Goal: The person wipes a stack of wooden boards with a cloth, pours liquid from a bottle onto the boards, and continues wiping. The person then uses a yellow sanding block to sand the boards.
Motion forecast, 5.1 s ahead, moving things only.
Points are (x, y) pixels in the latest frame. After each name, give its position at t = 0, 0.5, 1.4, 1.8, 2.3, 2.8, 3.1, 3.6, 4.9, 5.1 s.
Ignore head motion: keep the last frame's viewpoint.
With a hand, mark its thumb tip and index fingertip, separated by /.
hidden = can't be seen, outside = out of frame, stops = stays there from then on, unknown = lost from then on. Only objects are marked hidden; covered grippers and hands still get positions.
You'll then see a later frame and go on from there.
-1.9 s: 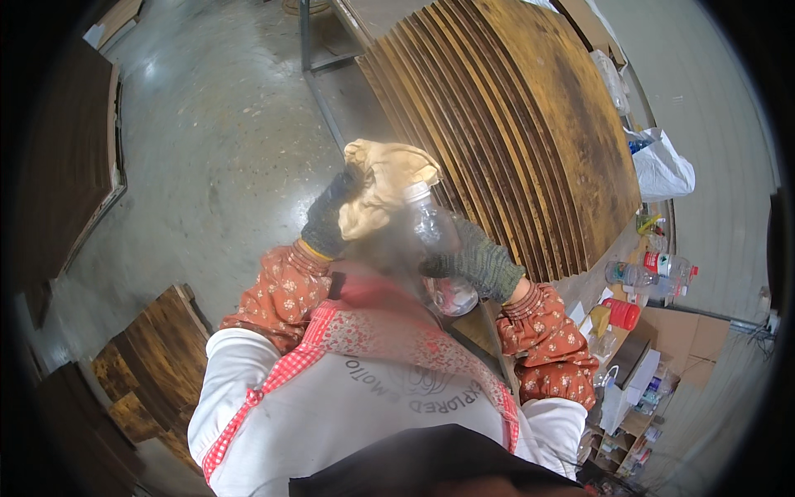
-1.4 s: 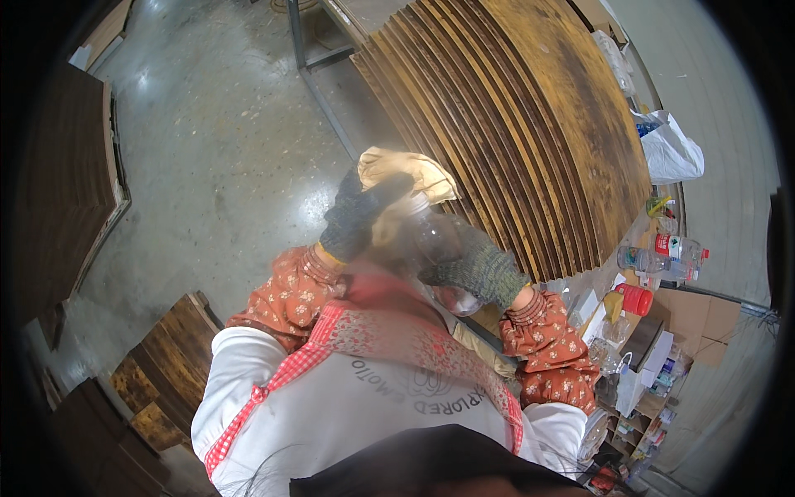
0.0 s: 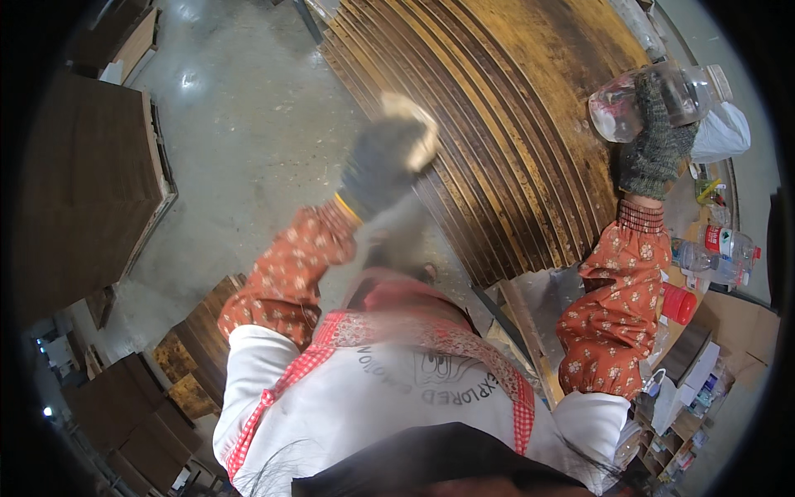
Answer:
pale yellow cloth: (419, 129) (410, 129) (418, 118) (355, 32) (387, 61) (403, 140) (368, 129) (377, 160) (332, 167) (332, 169)
clear plastic bottle with white cap: (656, 102) (652, 99) (660, 109) (663, 112) (664, 115) (661, 105) (646, 114) (487, 188) (394, 195) (385, 204)
left hand: (413, 171)/(426, 130) (387, 169)/(417, 124) (418, 138)/(421, 97) (365, 61)/(359, 31) (386, 96)/(393, 56) (421, 144)/(420, 113) (343, 142)/(355, 115) (364, 161)/(378, 145) (306, 163)/(339, 141) (313, 159)/(337, 134)
right hand: (634, 94)/(643, 71) (628, 84)/(652, 66) (638, 94)/(671, 89) (634, 112)/(646, 91) (642, 109)/(661, 96) (625, 96)/(658, 88) (605, 115)/(641, 100) (460, 229)/(457, 167) (357, 221)/(372, 173) (358, 236)/(371, 186)

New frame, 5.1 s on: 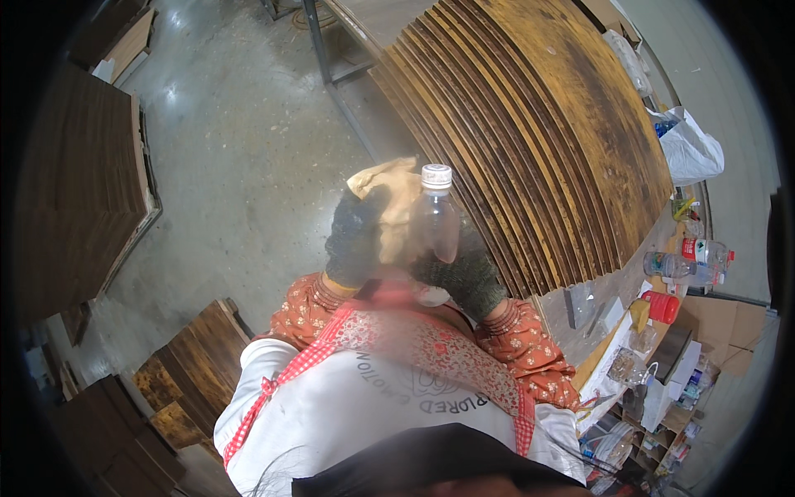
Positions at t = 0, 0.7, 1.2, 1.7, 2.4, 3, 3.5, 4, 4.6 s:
pale yellow cloth: (393, 199) (397, 180) (407, 188) (418, 105) (406, 80) (446, 133) (467, 167) (472, 189) (457, 171)
clear plastic bottle with white cap: (434, 234) (439, 252) (453, 249) (478, 184) (651, 155) (642, 150) (636, 145) stops
left hand: (381, 188)/(394, 165) (387, 190)/(393, 164) (396, 199)/(397, 177) (421, 129)/(410, 93) (438, 115)/(450, 94) (445, 140)/(447, 121) (466, 187)/(476, 170) (471, 217)/(484, 196) (452, 197)/(467, 184)
right hand: (408, 263)/(419, 216) (428, 281)/(424, 228) (439, 273)/(433, 239) (465, 199)/(463, 168) (624, 168)/(632, 142) (622, 156)/(631, 134) (623, 148)/(632, 127) stops

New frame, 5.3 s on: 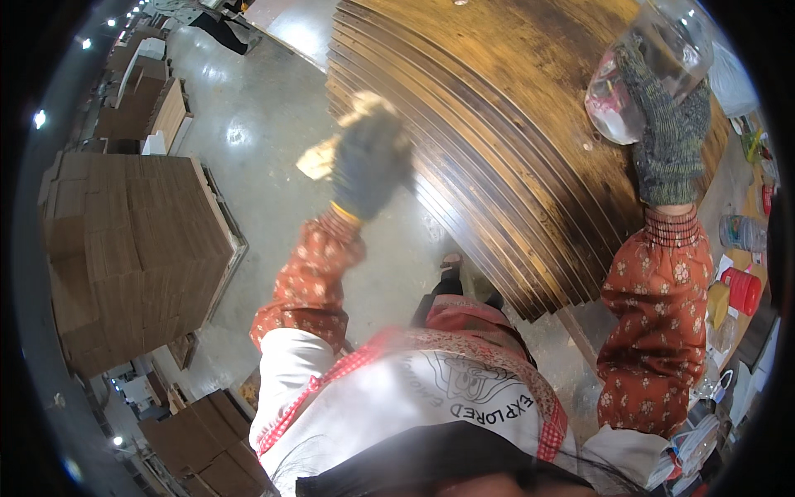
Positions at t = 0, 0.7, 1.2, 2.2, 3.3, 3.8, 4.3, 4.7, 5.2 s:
pale yellow cloth: (348, 124) (361, 138) (305, 100) (399, 191) (404, 138) (319, 109) (337, 109) (392, 163) (328, 117)
clear plastic bottle with white cap: (648, 72) (632, 68) (653, 77) (545, 227) (530, 195) (706, 144) (714, 159) (697, 139) (703, 147)
left hand: (405, 156)/(404, 134) (403, 173)/(409, 138) (347, 106)/(338, 77) (377, 195)/(386, 170) (418, 171)/(405, 134) (375, 98)/(368, 75) (390, 120)/(382, 89) (452, 188)/(453, 148) (373, 112)/(363, 82)
right hand: (637, 83)/(635, 48) (622, 61)/(620, 25) (638, 94)/(638, 57) (524, 256)/(544, 195) (519, 220)/(539, 169) (688, 148)/(703, 123) (690, 169)/(708, 144) (665, 158)/(675, 127) (691, 156)/(706, 133)

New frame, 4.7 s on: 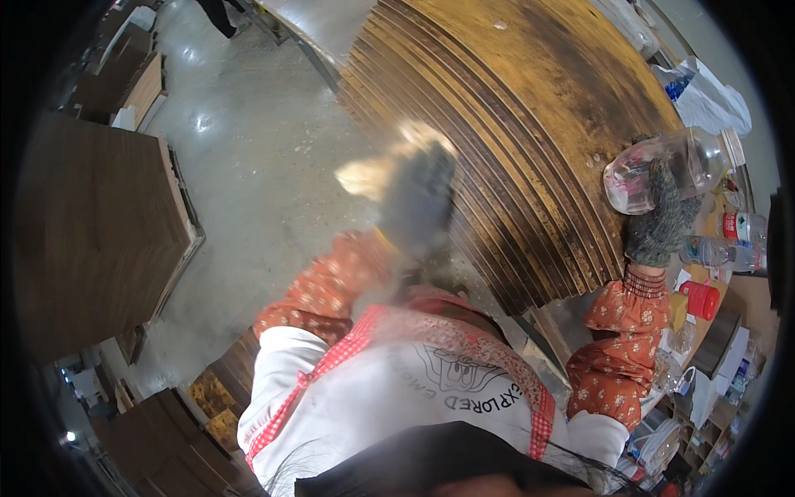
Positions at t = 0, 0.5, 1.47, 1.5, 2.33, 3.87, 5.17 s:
pale yellow cloth: (391, 162) (332, 107) (425, 165) (427, 167) (443, 192) (342, 8) (401, 29)
clear plastic bottle with white cap: (671, 170) (676, 177) (637, 135) (635, 135) (652, 130) (689, 195) (688, 196)
left hand: (445, 193)/(453, 155) (377, 110)/(374, 78) (448, 201)/(454, 172) (446, 197)/(450, 168) (443, 205)/(438, 186) (351, 9)/outside (438, 74)/(449, 43)
right hand: (641, 183)/(653, 160) (664, 184)/(680, 167) (625, 140)/(644, 121) (624, 139)/(643, 120) (625, 146)/(647, 131) (668, 190)/(689, 186) (664, 190)/(682, 180)

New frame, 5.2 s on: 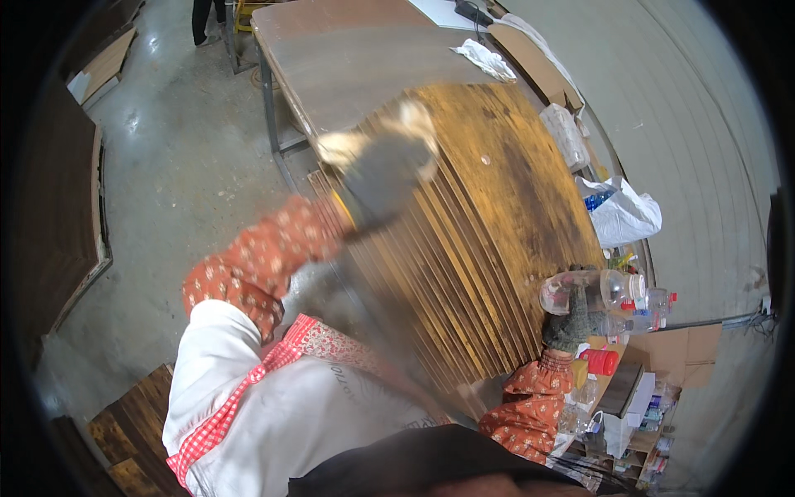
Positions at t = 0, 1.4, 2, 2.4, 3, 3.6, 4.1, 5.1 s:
pale yellow cloth: (391, 130) (323, 107) (335, 144) (297, 173) (315, 238) (315, 195) (320, 132) (311, 133)
clear plastic bottle with white cap: (591, 292) (597, 300) (598, 300) (577, 309) (355, 295) (350, 264) (547, 229) (556, 249)
left hand: (409, 182)/(427, 157) (330, 123)/(333, 105) (334, 172)/(350, 141) (296, 166)/(297, 154) (293, 233)/(307, 223) (298, 216)/(303, 199) (337, 165)/(342, 136) (318, 174)/(331, 147)
right hand: (571, 290)/(587, 279) (576, 294)/(597, 280) (587, 296)/(586, 274) (555, 311)/(572, 294) (342, 312)/(351, 263) (337, 282)/(337, 241) (535, 253)/(539, 233) (540, 263)/(562, 241)

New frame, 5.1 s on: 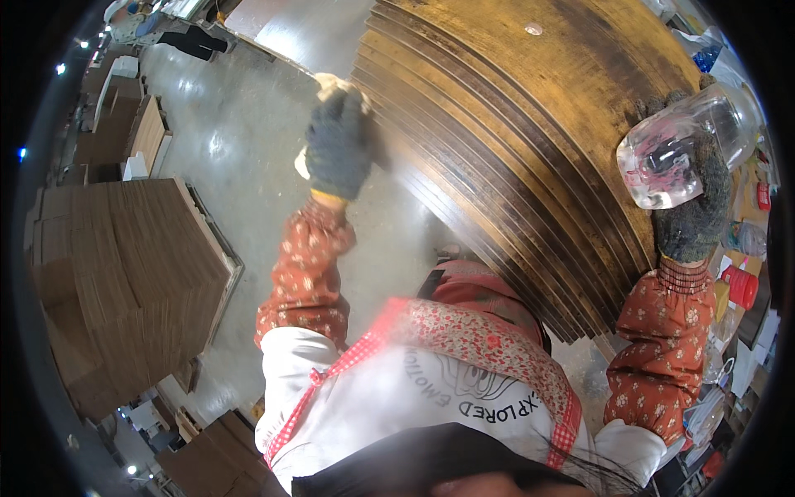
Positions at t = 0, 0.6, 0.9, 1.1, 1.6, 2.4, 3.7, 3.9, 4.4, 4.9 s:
pale yellow cloth: (330, 93) (331, 93) (377, 128) (333, 93) (336, 111) (329, 108) (366, 105) (488, 188) (315, 111) (340, 124)
clear plastic bottle with white cap: (687, 147) (690, 145) (688, 145) (686, 139) (675, 134) (673, 131) (671, 112) (673, 115) (673, 126) (681, 130)
left hand: (365, 127)/(360, 95) (372, 124)/(365, 100) (411, 153)/(402, 133) (382, 126)/(362, 92) (375, 143)/(369, 109) (374, 132)/(363, 111) (394, 136)/(386, 111) (491, 218)/(502, 192) (333, 116)/(328, 105) (366, 143)/(354, 128)
right hand: (670, 170)/(691, 133) (702, 170)/(697, 134) (697, 177)/(698, 136) (698, 165)/(691, 128) (699, 164)/(688, 124) (694, 167)/(686, 124) (677, 129)/(670, 94) (689, 141)/(683, 100) (665, 149)/(676, 115) (666, 161)/(684, 119)

